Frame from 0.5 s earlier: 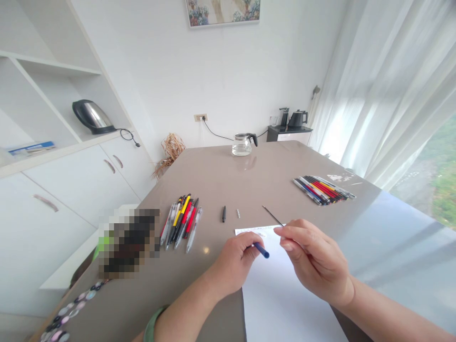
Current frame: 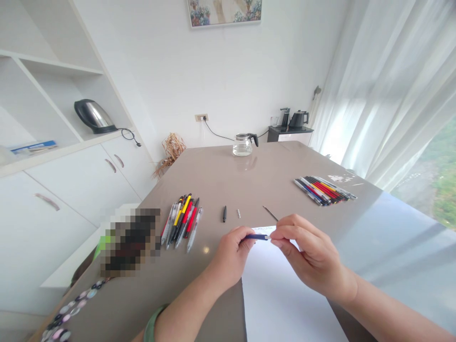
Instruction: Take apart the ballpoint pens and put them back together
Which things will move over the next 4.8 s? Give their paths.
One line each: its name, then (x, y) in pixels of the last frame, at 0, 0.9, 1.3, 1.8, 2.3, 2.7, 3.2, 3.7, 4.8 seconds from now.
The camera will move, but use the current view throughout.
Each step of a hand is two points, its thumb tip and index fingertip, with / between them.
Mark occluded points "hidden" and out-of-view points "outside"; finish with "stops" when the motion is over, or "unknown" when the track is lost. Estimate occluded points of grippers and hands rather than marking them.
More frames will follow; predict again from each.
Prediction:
blue pen barrel: (256, 237) (260, 238) (264, 245) (264, 256) (245, 226) (252, 232) (256, 238) (256, 238) (258, 243)
left hand: (254, 238)/(261, 241) (261, 243)/(268, 242) (265, 251)/(270, 255) (266, 251)/(274, 259) (251, 236)/(254, 238) (256, 240)/(259, 243) (256, 243)/(260, 250) (256, 243)/(259, 251) (258, 244)/(267, 246)
right hand: (282, 241)/(273, 240) (270, 241)/(266, 237) (271, 250)/(263, 243) (270, 265)/(257, 257) (267, 235)/(263, 239) (271, 221)/(270, 224) (272, 229)/(270, 235) (270, 232)/(267, 236) (268, 252)/(254, 241)

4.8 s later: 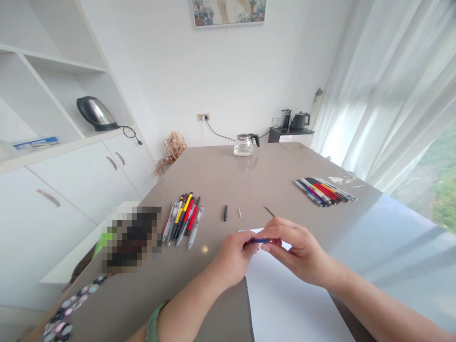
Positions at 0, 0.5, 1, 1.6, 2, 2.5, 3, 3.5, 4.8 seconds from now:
blue pen barrel: (260, 241) (261, 230) (252, 230) (257, 220) (264, 224) (265, 224) (266, 226) stops
small white plastic pen part: hidden hidden hidden hidden hidden (281, 214) (287, 207) (281, 212) (281, 217)
left hand: (259, 242)/(268, 244) (257, 239)/(262, 239) (246, 224)/(247, 218) (247, 225)/(247, 222) (256, 235)/(260, 238) (257, 234)/(261, 237) (259, 238)/(263, 240) stops
right hand: (270, 250)/(256, 239) (271, 229)/(268, 226) (263, 233)/(259, 236) (277, 213)/(269, 215) (281, 217)/(271, 213) (287, 214)/(279, 207) (294, 213)/(282, 204) (288, 214)/(283, 207) (284, 218)/(279, 217)

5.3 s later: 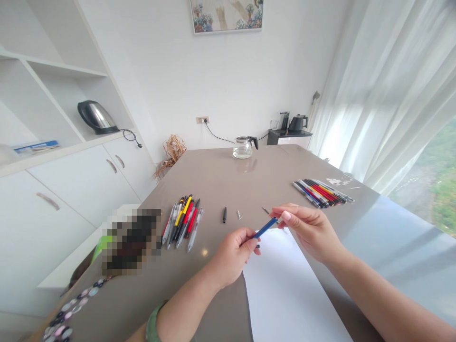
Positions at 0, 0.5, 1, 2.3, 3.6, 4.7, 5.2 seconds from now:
blue pen barrel: (266, 228) (262, 240) (266, 239) (278, 221) (262, 232) (248, 229) (250, 221)
black and silver pen top: hidden hidden (246, 246) (250, 249) (245, 246) (225, 229) hidden
left hand: (258, 239)/(261, 241) (261, 247)/(268, 249) (256, 248)/(260, 237) (263, 255)/(262, 248) (259, 248)/(256, 238) (238, 222)/(238, 223) (235, 218)/(237, 222)
right hand: (285, 218)/(275, 212) (274, 235)/(260, 236) (269, 236)/(262, 232) (275, 216)/(272, 212) (269, 224)/(266, 220) (262, 231)/(257, 232) (271, 221)/(264, 221)

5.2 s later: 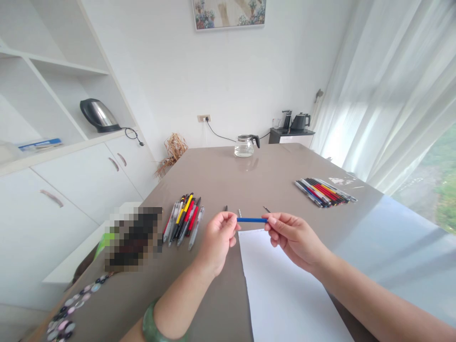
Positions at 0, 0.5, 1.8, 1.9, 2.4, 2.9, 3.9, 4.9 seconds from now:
blue pen barrel: (252, 220) (253, 218) (259, 229) (258, 229) (259, 229) (264, 229) (257, 239) (253, 226)
small white plastic pen part: hidden (273, 213) (275, 230) (274, 230) (275, 225) (276, 221) (279, 214) hidden
left hand: (236, 217)/(238, 220) (238, 219)/(240, 225) (246, 223)/(246, 230) (246, 222)/(246, 230) (247, 223)/(247, 233) (259, 238)/(263, 246) (253, 232)/(256, 237) (244, 224)/(247, 224)
right hand: (273, 220)/(265, 220) (280, 214)/(274, 212) (281, 237)/(273, 229) (281, 236)/(273, 229) (278, 235)/(268, 224) (280, 230)/(269, 215) (286, 214)/(279, 212) (273, 234)/(266, 223)

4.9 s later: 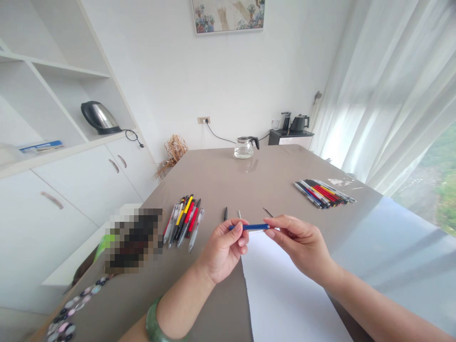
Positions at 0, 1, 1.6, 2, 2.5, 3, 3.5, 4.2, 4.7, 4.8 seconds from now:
blue pen barrel: (252, 227) (263, 250) (259, 242) (260, 247) (257, 238) (257, 238) (258, 238) (253, 232) (258, 246) (258, 245)
left hand: (243, 225)/(246, 225) (263, 251)/(273, 254) (261, 246)/(267, 249) (259, 246)/(267, 250) (256, 241)/(262, 245) (256, 243)/(262, 248) (257, 243)/(262, 249) (256, 240)/(260, 240) (256, 245)/(266, 244) (257, 245)/(267, 245)
right hand: (271, 235)/(264, 224) (279, 221)/(276, 209) (279, 219)/(272, 213) (278, 226)/(272, 225) (280, 232)/(271, 226) (278, 238)/(262, 233) (278, 238)/(260, 232) (280, 213)/(276, 215) (274, 218)/(277, 224) (274, 218)/(276, 224)

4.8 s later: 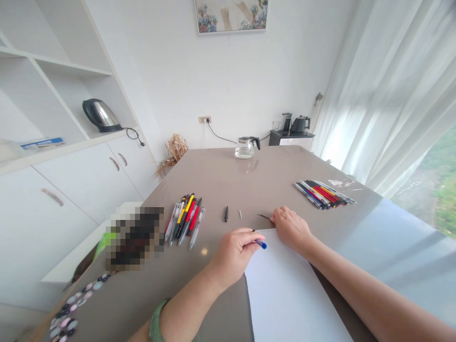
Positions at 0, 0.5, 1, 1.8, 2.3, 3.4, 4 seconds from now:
blue pen barrel: (260, 243) (259, 240) (260, 239) (259, 238) (241, 220) (246, 223) (249, 225)
thin ink refill: (267, 217) (282, 211) (284, 221) (275, 223) (237, 198) (247, 197) (255, 197)
small pen spring: (240, 214) (240, 214) (240, 214) (240, 214) hidden (263, 168) (263, 172)
left hand: (259, 244)/(268, 243) (260, 244)/(265, 248) (259, 246)/(263, 252) (260, 247)/(264, 251) (245, 229)/(247, 227) (252, 232)/(253, 231) (255, 234)/(256, 233)
right hand: (275, 218)/(277, 223) (288, 210)/(283, 209) (285, 223)/(284, 228) (275, 229)/(273, 233) (261, 222)/(262, 228) (266, 170)/(261, 175) (263, 176)/(258, 178)

